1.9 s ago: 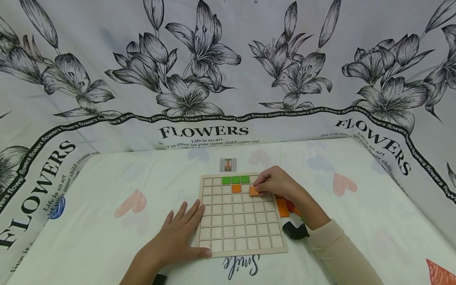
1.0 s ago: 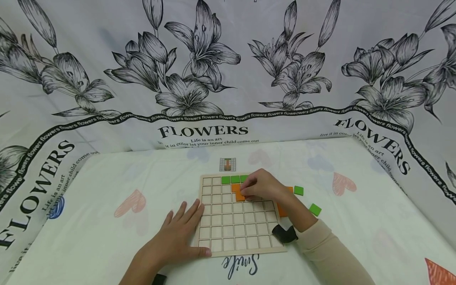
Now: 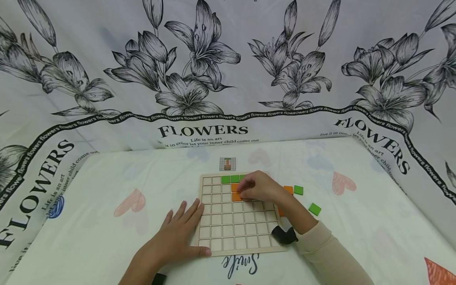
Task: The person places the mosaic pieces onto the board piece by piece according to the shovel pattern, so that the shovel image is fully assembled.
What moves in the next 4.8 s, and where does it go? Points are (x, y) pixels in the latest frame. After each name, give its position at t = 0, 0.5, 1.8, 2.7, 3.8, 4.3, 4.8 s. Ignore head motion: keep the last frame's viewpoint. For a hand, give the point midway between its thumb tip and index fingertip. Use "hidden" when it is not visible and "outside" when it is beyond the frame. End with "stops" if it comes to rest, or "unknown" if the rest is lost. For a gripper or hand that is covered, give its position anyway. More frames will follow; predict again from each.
orange square tile: hidden (279, 192) (277, 189) (266, 194) (244, 205) (238, 205) (237, 206)
right hand: (234, 196) (269, 185) (274, 187) (263, 191) (241, 202) (234, 202) (233, 204)

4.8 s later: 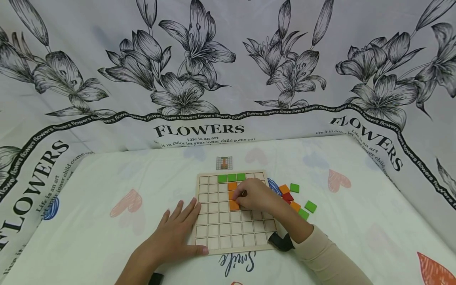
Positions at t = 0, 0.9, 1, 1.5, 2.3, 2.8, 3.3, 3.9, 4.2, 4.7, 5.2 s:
orange square tile: (284, 189) (283, 190) hidden hidden hidden (267, 188) (251, 192) (234, 208) (229, 213) (226, 216) (225, 217)
right hand: (229, 202) (278, 190) (277, 191) (275, 190) (269, 188) (261, 185) (247, 189) (230, 201) (225, 207) (222, 209) (222, 214)

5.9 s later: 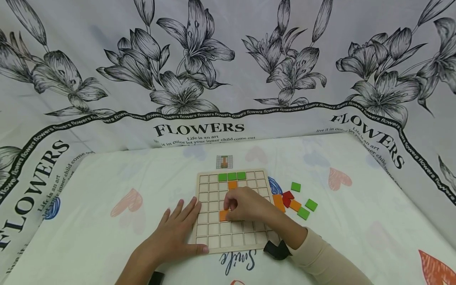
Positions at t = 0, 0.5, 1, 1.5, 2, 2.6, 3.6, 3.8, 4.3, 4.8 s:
orange square tile: (278, 199) (277, 200) (276, 200) (278, 198) (271, 193) (261, 199) (238, 212) (236, 213) stops
right hand: (221, 217) (231, 210) (276, 201) (274, 196) (269, 190) (258, 196) (236, 209) (233, 209) stops

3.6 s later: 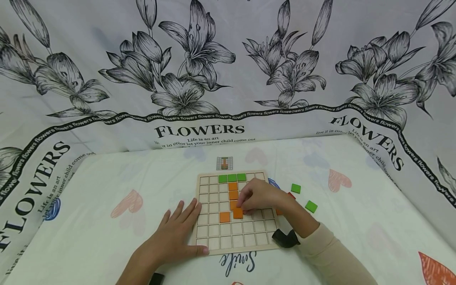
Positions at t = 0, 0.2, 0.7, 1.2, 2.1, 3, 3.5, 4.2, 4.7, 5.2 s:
orange square tile: (279, 212) (279, 212) (279, 212) (279, 212) (279, 212) (276, 194) (276, 193) (269, 198) (264, 202) (255, 208)
right hand: (236, 210) (233, 211) (233, 213) (233, 213) (245, 211) (274, 192) (274, 191) (267, 195) (261, 199) (253, 205)

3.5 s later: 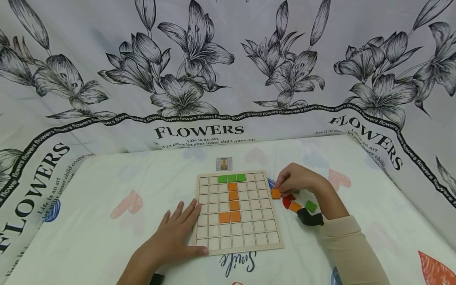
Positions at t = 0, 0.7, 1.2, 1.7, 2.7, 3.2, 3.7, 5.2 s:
orange square tile: (276, 193) (268, 198) (264, 202) (255, 208) (246, 215) stops
orange square tile: (295, 207) (295, 207) (295, 207) (295, 207) hidden hidden (295, 207) (276, 214)
right hand: (274, 191) (266, 195) (260, 199) (252, 205) (245, 211) (280, 208) (290, 209) (272, 211)

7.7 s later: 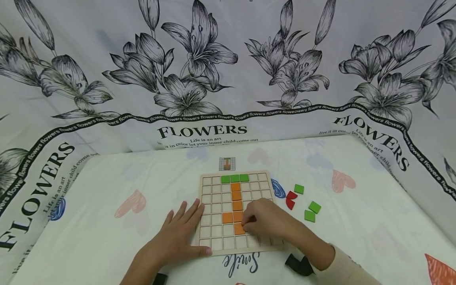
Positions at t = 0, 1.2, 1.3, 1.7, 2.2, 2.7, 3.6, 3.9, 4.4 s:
green square tile: (299, 189) (296, 188) (294, 188) (281, 194) (263, 208) (244, 219) (228, 229) stops
right hand: (240, 228) (292, 187) (290, 187) (279, 192) (260, 204) (240, 217) (221, 226) (220, 231) (225, 226)

